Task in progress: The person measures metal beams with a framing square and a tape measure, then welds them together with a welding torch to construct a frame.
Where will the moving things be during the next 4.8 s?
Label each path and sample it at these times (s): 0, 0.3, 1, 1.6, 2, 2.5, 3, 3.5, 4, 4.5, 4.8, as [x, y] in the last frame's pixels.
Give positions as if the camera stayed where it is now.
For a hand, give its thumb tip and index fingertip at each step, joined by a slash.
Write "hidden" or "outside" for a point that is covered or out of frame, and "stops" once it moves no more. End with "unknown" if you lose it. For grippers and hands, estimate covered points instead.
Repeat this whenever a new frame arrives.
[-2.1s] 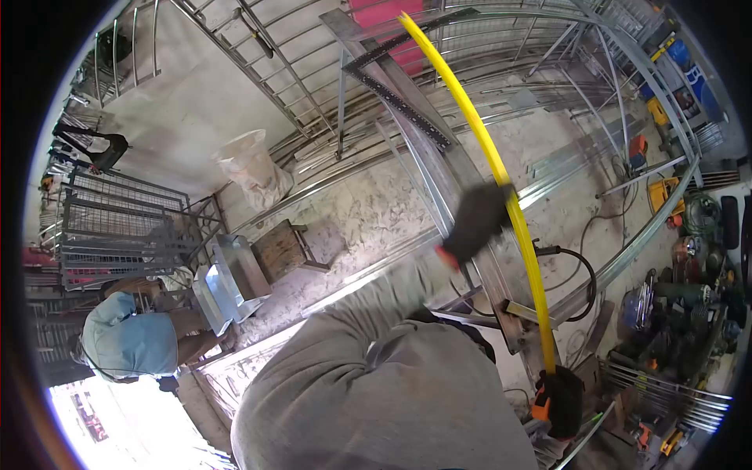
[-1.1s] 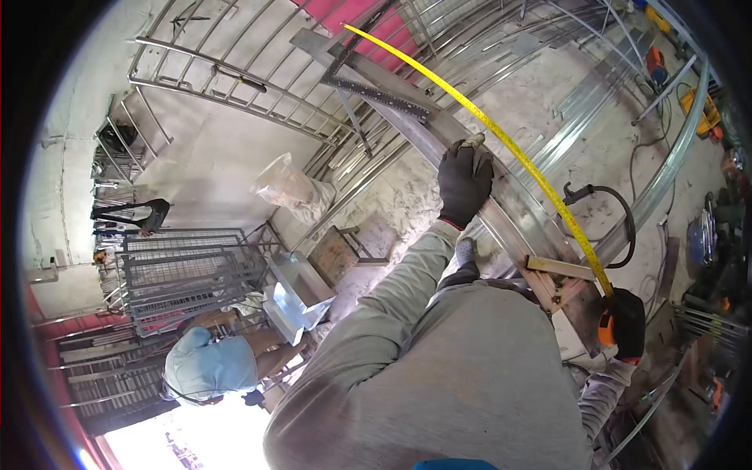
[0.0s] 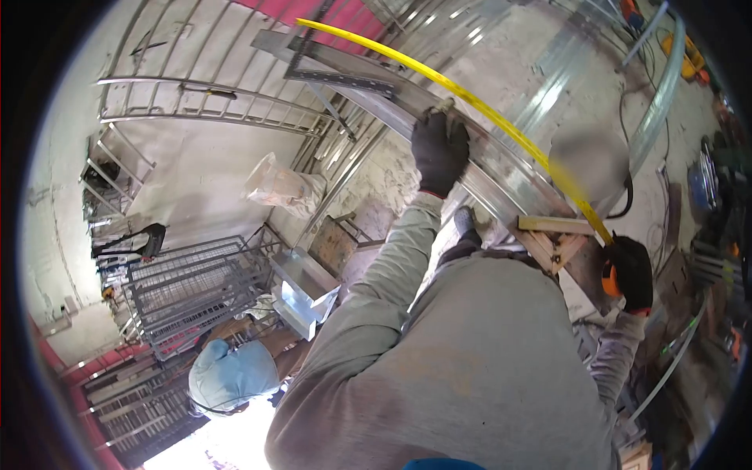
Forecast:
left hand: [458, 121]/[450, 105] [456, 122]/[450, 114] [465, 122]/[457, 108] [463, 122]/[456, 108] [456, 120]/[449, 106] [458, 125]/[452, 122] [457, 124]/[450, 104] [463, 121]/[453, 101] [484, 121]/[472, 93] [482, 120]/[477, 95] [481, 121]/[480, 98]
right hand: [614, 248]/[610, 255] [610, 258]/[610, 252] [616, 246]/[619, 240] [615, 249]/[618, 242] [616, 247]/[618, 240] [614, 255]/[616, 247] [610, 253]/[608, 246] [612, 252]/[608, 254] [607, 262]/[609, 254] stops

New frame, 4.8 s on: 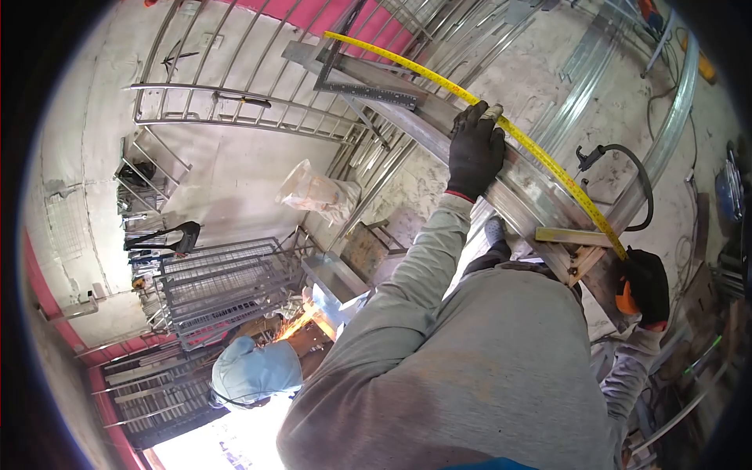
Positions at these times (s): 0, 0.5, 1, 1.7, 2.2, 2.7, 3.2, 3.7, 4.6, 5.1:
orange tape measure with yellow blade: [626, 297] [625, 298] [628, 299] [630, 296] [631, 295] [629, 298] [616, 305] [597, 303] [599, 243] [505, 217]
left hand: [498, 132]/[497, 109] [507, 136]/[502, 114] [505, 135]/[506, 120] [512, 136]/[512, 121] [511, 136]/[514, 121] [478, 121]/[459, 102] [426, 116]/[454, 96] [545, 170]/[561, 158] [590, 249]/[605, 210] [515, 210]/[522, 175]
right hand: [627, 272]/[625, 262] [627, 273]/[630, 261] [626, 276]/[628, 268] [630, 266]/[630, 256] [631, 262]/[635, 254] [627, 272]/[627, 278] [617, 264]/[612, 272] [601, 262]/[595, 268] [607, 213]/[606, 182] [696, 191]/[683, 151]

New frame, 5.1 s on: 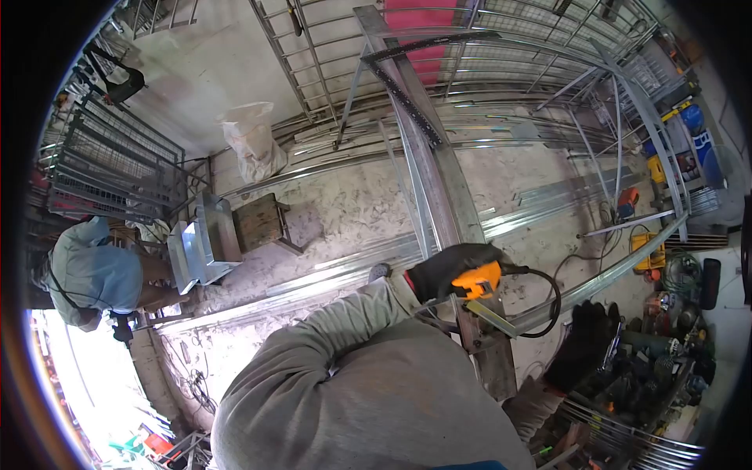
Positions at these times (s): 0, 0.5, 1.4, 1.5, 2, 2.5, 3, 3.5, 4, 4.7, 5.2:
orange tape measure with yellow blade: [477, 281] [485, 276] [507, 300] [503, 294] [484, 305] [356, 321] [303, 318] [283, 329] [276, 311] [293, 244] [326, 241]
black L-shaped framing square: [368, 59] [368, 59] [368, 59] [368, 59] [368, 59] [368, 59] [368, 59] [368, 59] [383, 61] [513, 162] [489, 216]
left hand: [492, 281]/[505, 260] [494, 247]/[502, 237] [505, 324]/[537, 283] [491, 319]/[521, 271] [487, 316]/[504, 276] [366, 316]/[367, 316] [311, 299]/[316, 302] [281, 305]/[289, 308] [273, 288]/[279, 292] [297, 223]/[302, 227] [335, 212]/[344, 217]
right hand: [610, 327]/[612, 303] [526, 293]/[520, 265] [507, 317]/[504, 294] [515, 317]/[517, 296] [510, 313]/[516, 310] [681, 260]/[678, 246] [494, 124]/[486, 120] [391, 101]/[406, 94] [433, 95]/[426, 106] [482, 272]/[489, 276] [462, 323]/[466, 320]

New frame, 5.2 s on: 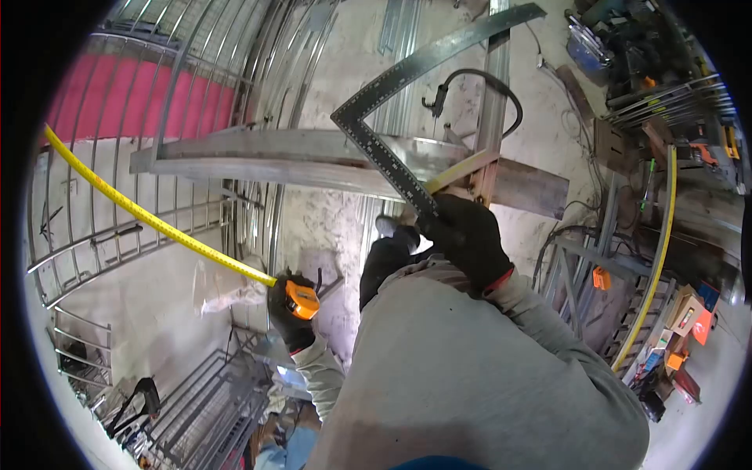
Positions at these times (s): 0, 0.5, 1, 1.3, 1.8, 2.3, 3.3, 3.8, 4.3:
orange tape measure with yellow blade: [301, 300] [291, 282] [257, 288] [255, 290] [250, 355] [219, 323] [189, 204] [165, 206] [164, 197]
black L-shaped framing square: [345, 117] [334, 143] [330, 141] [273, 181] [265, 95] stops
left hand: [277, 282]/[286, 273] [273, 263]/[283, 258] [243, 267]/[254, 265] [252, 274]/[252, 266] [267, 335]/[272, 327] [238, 307]/[236, 305] [186, 186]/[185, 184] [165, 188]/[166, 189] [163, 176]/[165, 180]
right hand: [429, 225]/[432, 214] [412, 237]/[427, 235] [387, 241]/[411, 229] [275, 233]/[280, 210] [198, 144]/[213, 153] [184, 131]/[190, 137] [194, 78]/[203, 78] [200, 182]/[179, 162] [200, 182]/[179, 161]

